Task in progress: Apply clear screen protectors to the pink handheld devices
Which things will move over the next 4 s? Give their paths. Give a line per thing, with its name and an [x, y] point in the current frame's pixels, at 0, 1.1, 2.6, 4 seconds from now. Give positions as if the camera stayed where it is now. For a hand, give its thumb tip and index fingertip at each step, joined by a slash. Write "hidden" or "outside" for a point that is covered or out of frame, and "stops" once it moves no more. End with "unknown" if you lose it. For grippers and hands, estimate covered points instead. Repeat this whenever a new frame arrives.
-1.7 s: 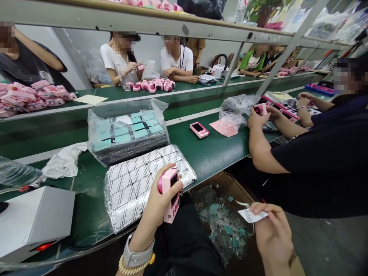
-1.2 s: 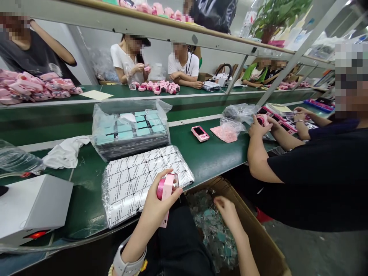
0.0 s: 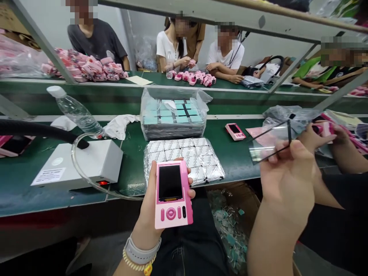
clear black-bordered screen protector: [271, 141] [172, 190] [172, 185] [166, 187]
left hand: [158, 157]/[184, 165] [156, 158]/[185, 168] [158, 161]/[184, 163] [151, 161]/[174, 157]
right hand: [288, 140]/[288, 147] [183, 167]/[189, 174] [181, 165]/[184, 169] [169, 178]/[176, 172]

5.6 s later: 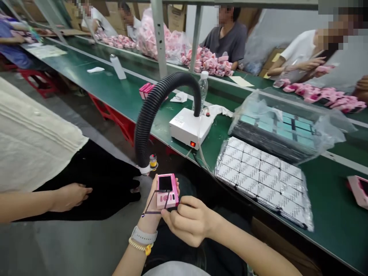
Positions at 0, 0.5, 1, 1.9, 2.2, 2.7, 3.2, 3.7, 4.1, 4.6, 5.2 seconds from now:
pink handheld device: hidden hidden [161, 178] [227, 202] [230, 202] [231, 201] [228, 197] [218, 183] [220, 185] [220, 186] [221, 187]
clear black-bordered screen protector: [157, 202] [147, 179] [155, 202] [236, 191] [238, 192] [242, 190] [256, 184] [279, 175] [275, 176] [278, 176] [283, 178]
right hand: [167, 216]/[170, 227] [151, 188]/[151, 193] [167, 208]/[165, 218] [247, 182]/[255, 191] [247, 182]/[254, 189] [254, 180]/[259, 189] [273, 174]/[278, 185] [300, 171]/[307, 181] [296, 171]/[302, 182] [299, 172]/[306, 181] [305, 173]/[314, 185]

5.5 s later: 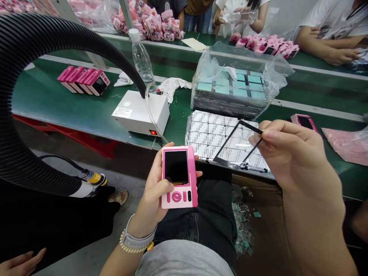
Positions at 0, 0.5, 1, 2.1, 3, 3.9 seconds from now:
pink handheld device: [179, 177] [181, 177] [182, 176] [183, 176] [183, 178] [186, 187]
clear black-bordered screen protector: [239, 144] [212, 154] [182, 170] [181, 171] [182, 169] [184, 175]
left hand: [177, 186]/[174, 145] [174, 185]/[175, 145] [168, 184]/[173, 144] [171, 184]/[175, 146] [172, 187]/[176, 146] [171, 162]/[176, 147]
right hand: [257, 133]/[264, 141] [228, 138]/[239, 147] [192, 163]/[203, 164] [191, 161]/[199, 163] [191, 158]/[200, 160] [192, 158]/[197, 159]

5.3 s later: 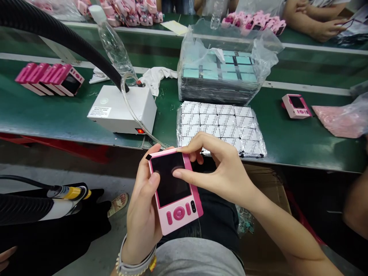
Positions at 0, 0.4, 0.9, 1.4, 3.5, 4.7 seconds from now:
pink handheld device: [175, 191] [174, 193] [176, 194] [176, 194] [181, 194] [149, 197]
clear black-bordered screen protector: [171, 178] [170, 180] [171, 181] [173, 181] [194, 186] [152, 190]
left hand: [161, 163]/[161, 146] [156, 166]/[159, 149] [159, 165]/[162, 147] [159, 166]/[161, 147] [174, 172]/[198, 164] [131, 185]/[156, 140]
right hand: [174, 173]/[182, 161] [185, 157]/[182, 160] [178, 164]/[182, 161] [173, 167]/[185, 162] [215, 201]/[217, 223] unknown

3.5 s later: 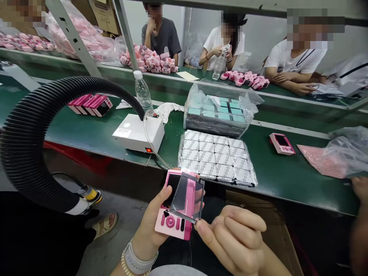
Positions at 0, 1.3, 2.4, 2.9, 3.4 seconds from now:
pink handheld device: [177, 205] [154, 201] [97, 181] hidden [98, 193]
clear black-bordered screen protector: [187, 198] [157, 196] [104, 191] hidden [99, 201]
white wiping cloth: [168, 112] [168, 112] [167, 111] [173, 102] [215, 96]
left hand: [173, 185]/[193, 183] [146, 187]/[163, 159] unknown

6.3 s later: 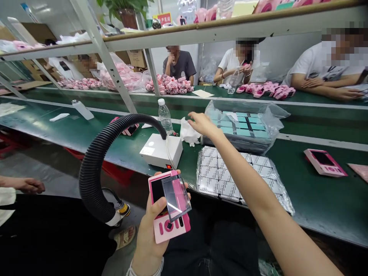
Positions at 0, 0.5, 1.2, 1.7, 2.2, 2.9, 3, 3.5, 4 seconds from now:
pink handheld device: [169, 206] [179, 201] [185, 209] [133, 219] [139, 229] [137, 228] [141, 230] [186, 228] [195, 227]
clear black-bordered screen protector: [177, 196] [186, 190] [201, 202] [180, 201] [131, 224] [134, 227] [148, 216] [187, 221] [197, 217]
left hand: [162, 196]/[161, 177] [176, 188]/[173, 173] [169, 192]/[179, 180] [129, 209]/[137, 194] [133, 217]/[140, 207] [129, 217]/[138, 204] [134, 216]/[143, 204] [179, 195]/[201, 205] [185, 192]/[206, 200]
right hand: [190, 116]/[186, 113] [206, 211]/[204, 211] [227, 215]/[221, 212] [186, 204]/[186, 211] [141, 227]/[134, 232] [149, 222]/[145, 227] [159, 212]/[156, 215] [194, 204]/[199, 211] [203, 203]/[206, 209]

